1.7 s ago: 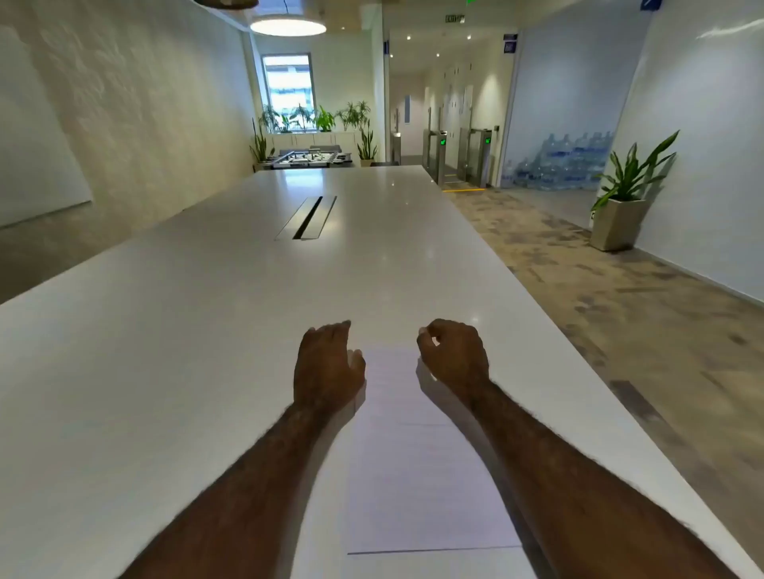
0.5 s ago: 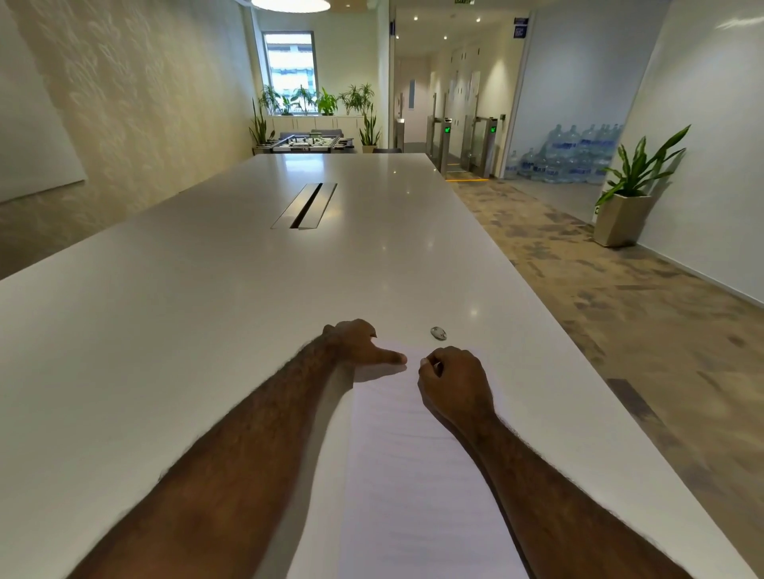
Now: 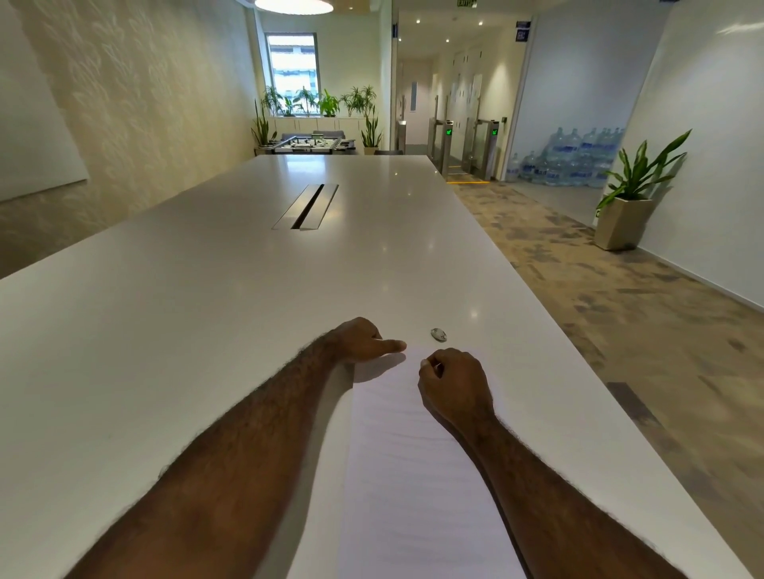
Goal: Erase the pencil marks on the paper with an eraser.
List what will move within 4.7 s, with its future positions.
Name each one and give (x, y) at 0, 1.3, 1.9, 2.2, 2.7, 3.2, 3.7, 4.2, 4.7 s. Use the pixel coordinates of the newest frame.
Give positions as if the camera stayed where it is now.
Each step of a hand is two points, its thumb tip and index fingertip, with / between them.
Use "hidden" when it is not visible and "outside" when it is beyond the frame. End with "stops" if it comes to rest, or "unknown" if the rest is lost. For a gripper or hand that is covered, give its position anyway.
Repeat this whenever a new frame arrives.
white sheet of paper: (427, 460) (449, 449) stops
small white eraser: (438, 334) (429, 325) (390, 374) (389, 375) (352, 397) (353, 409) (339, 386) (355, 414) (351, 394)
left hand: (403, 341)/(370, 356) (336, 386)/(349, 382) (356, 413)/(347, 386) (359, 417)/(346, 363) (362, 414)/(335, 358) stops
right hand: (427, 362)/(429, 380) (429, 328)/(429, 322) (390, 368)/(397, 380) (387, 370)/(388, 367) (347, 390)/(350, 387) (351, 402)/(354, 398) (339, 386)/(341, 385) (352, 405)/(357, 404) (351, 390)/(354, 391)

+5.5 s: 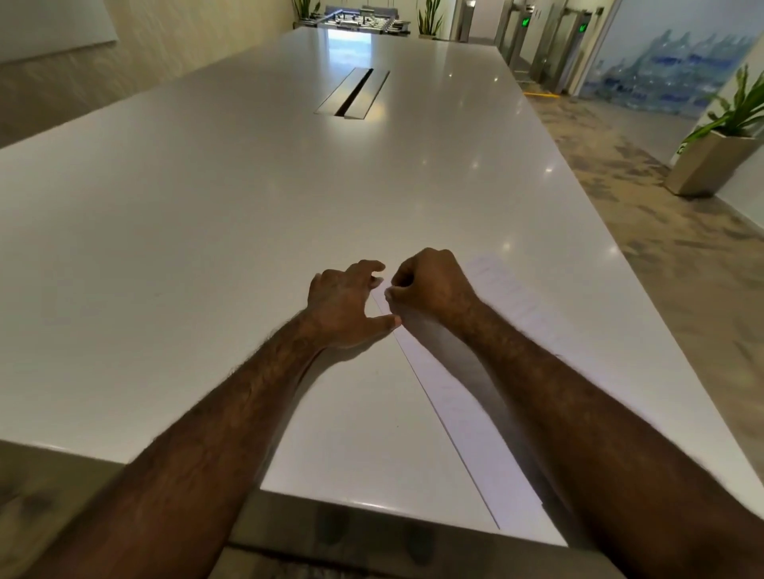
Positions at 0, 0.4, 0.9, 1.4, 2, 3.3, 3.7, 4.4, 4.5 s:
small white eraser: (389, 293) (385, 281) (400, 303) (406, 308) (409, 292) (397, 303) (407, 296) (402, 285) (434, 277)
left hand: (400, 317)/(381, 266) (399, 317)/(379, 266) (402, 319)/(382, 267) (399, 315)/(384, 277) (402, 316)/(392, 285) (399, 320)/(403, 285) (400, 319)/(401, 283) (399, 321)/(393, 284) (400, 321)/(393, 281)
right hand: (390, 289)/(394, 289) (383, 282)/(386, 278) (397, 299)/(406, 297) (406, 301)/(412, 301) (405, 286)/(413, 288) (403, 307)/(404, 310) (410, 300)/(409, 305) (405, 289)/(407, 289) (434, 281)/(435, 283)

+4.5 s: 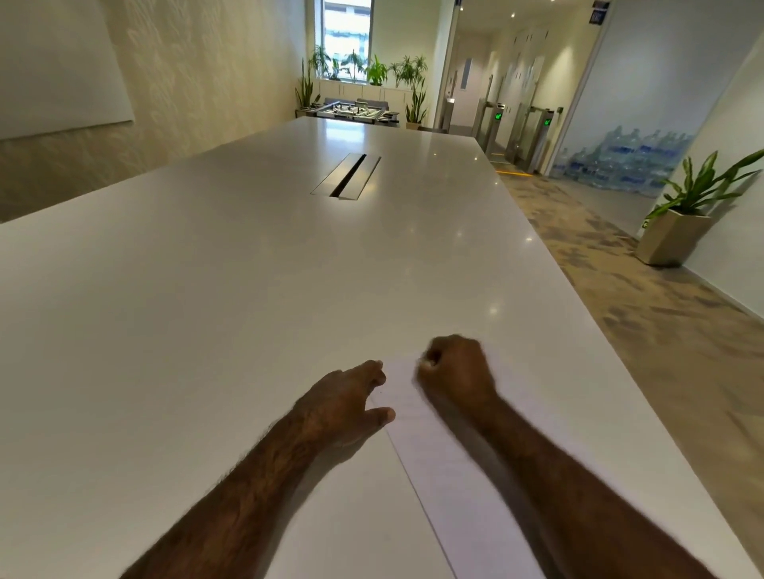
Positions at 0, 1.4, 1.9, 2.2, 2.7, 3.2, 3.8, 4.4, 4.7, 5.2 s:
small white eraser: (424, 363) (441, 359) (498, 340) (481, 355) (470, 358) (429, 374) (466, 362) (475, 353) (455, 365) (405, 358)
left hand: (390, 410)/(382, 365) (392, 408)/(370, 367) (391, 409)/(369, 367) (391, 406)/(370, 366) (392, 408)/(370, 367) (395, 405)/(390, 359) (397, 415)/(387, 361) (398, 413)/(388, 359) (398, 412)/(389, 359) (400, 421)/(375, 330)
right hand: (424, 367)/(425, 368) (446, 359)/(448, 363) (497, 345)/(500, 349) (482, 364)/(486, 367) (468, 361)/(472, 368) (429, 373)/(429, 368) (468, 365)/(474, 371) (473, 361)/(479, 366) (452, 371)/(456, 376) (404, 367)/(397, 369)

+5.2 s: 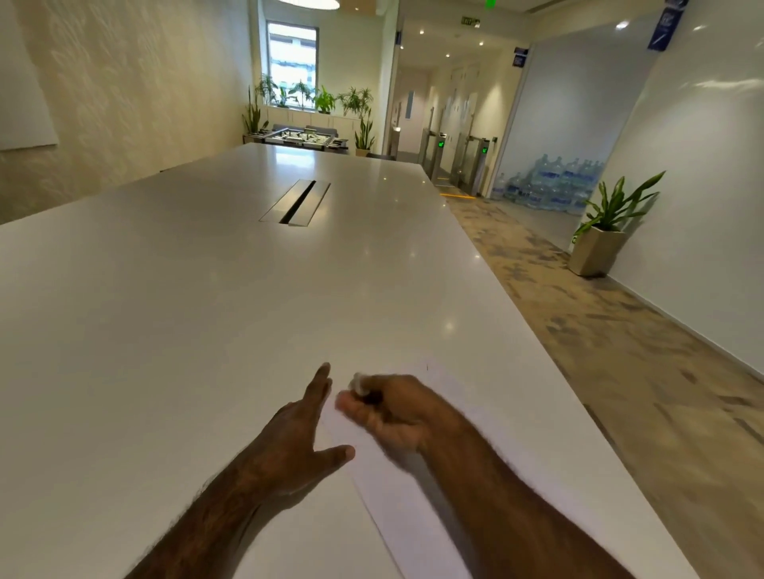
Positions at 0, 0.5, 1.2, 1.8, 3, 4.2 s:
small white eraser: (358, 383) (366, 377) (357, 430) (388, 406) (452, 376) (412, 394)
left hand: (355, 449)/(326, 357) (354, 447)/(323, 357) (356, 447)/(340, 365) (357, 446)/(350, 379) (352, 453)/(353, 392) (354, 446)/(351, 392)
right hand: (357, 392)/(350, 395) (369, 388)/(362, 389) (358, 425)/(354, 426) (386, 410)/(386, 411) (451, 384)/(452, 388) (407, 399)/(408, 404)

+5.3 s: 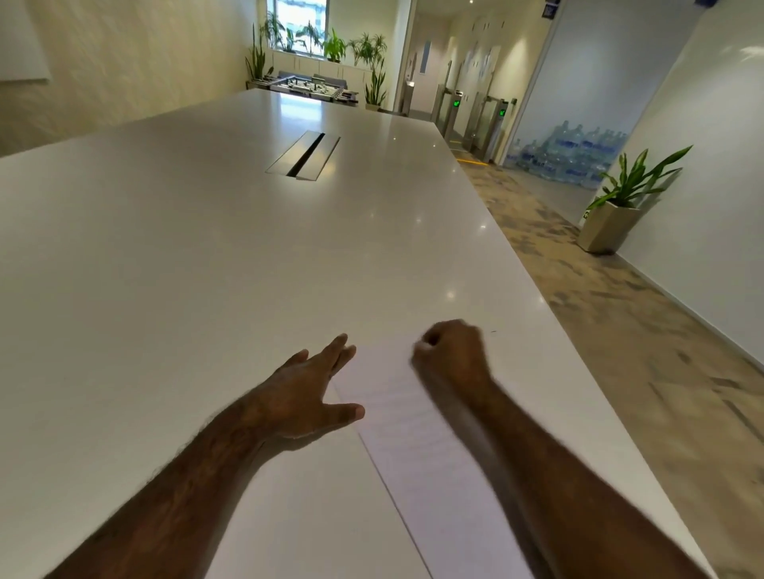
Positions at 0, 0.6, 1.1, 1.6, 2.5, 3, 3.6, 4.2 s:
small white eraser: (423, 346) (423, 354) (438, 358) (482, 317) (403, 379) (381, 377) (371, 373) (366, 406)
left hand: (366, 407)/(344, 329) (365, 401)/(355, 336) (369, 407)/(358, 337) (364, 406)/(357, 338) (370, 420)/(363, 351) (367, 419)/(363, 350) (369, 419)/(367, 352) (367, 420)/(368, 356)
right hand: (419, 352)/(421, 356) (423, 354)/(421, 354) (439, 365)/(439, 373) (480, 319)/(482, 335) (395, 375)/(388, 373) (367, 376)/(363, 373) (359, 376)/(356, 374) (383, 396)/(375, 398)

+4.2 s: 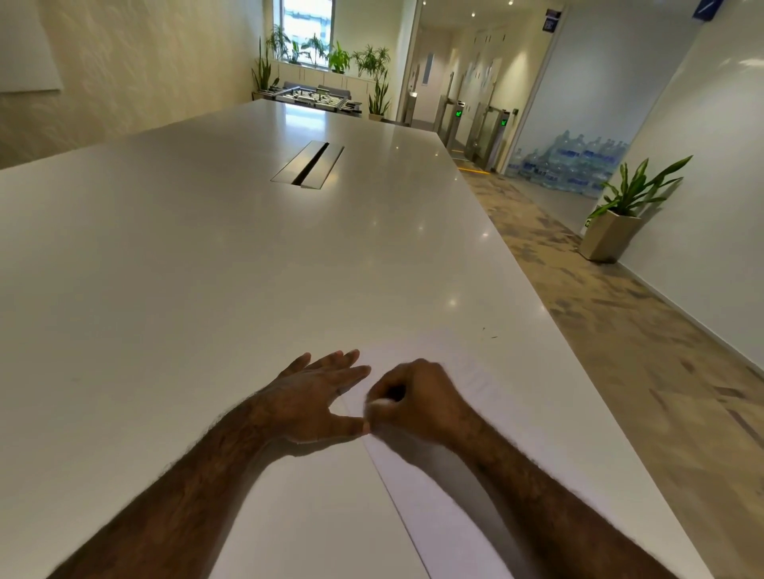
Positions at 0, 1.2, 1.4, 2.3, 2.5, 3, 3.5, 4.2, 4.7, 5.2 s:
small white eraser: (369, 408) (427, 372) (404, 389) (392, 414) (374, 388) (399, 364) (421, 390) (399, 416) (476, 362) (413, 415)
left hand: (369, 421)/(371, 359) (371, 421)/(372, 359) (372, 425)/(371, 360) (378, 434)/(376, 358) (380, 437)/(369, 340) (381, 436)/(359, 332) (393, 442)/(382, 363) (393, 447)/(391, 369) stops
right hand: (386, 398)/(378, 400) (425, 377)/(416, 381) (409, 393)/(401, 398) (384, 412)/(383, 410) (376, 387)/(375, 412) (410, 364)/(402, 362) (419, 388)/(413, 384) (403, 415)/(398, 421) (476, 365)/(475, 372) (418, 414)/(415, 421)

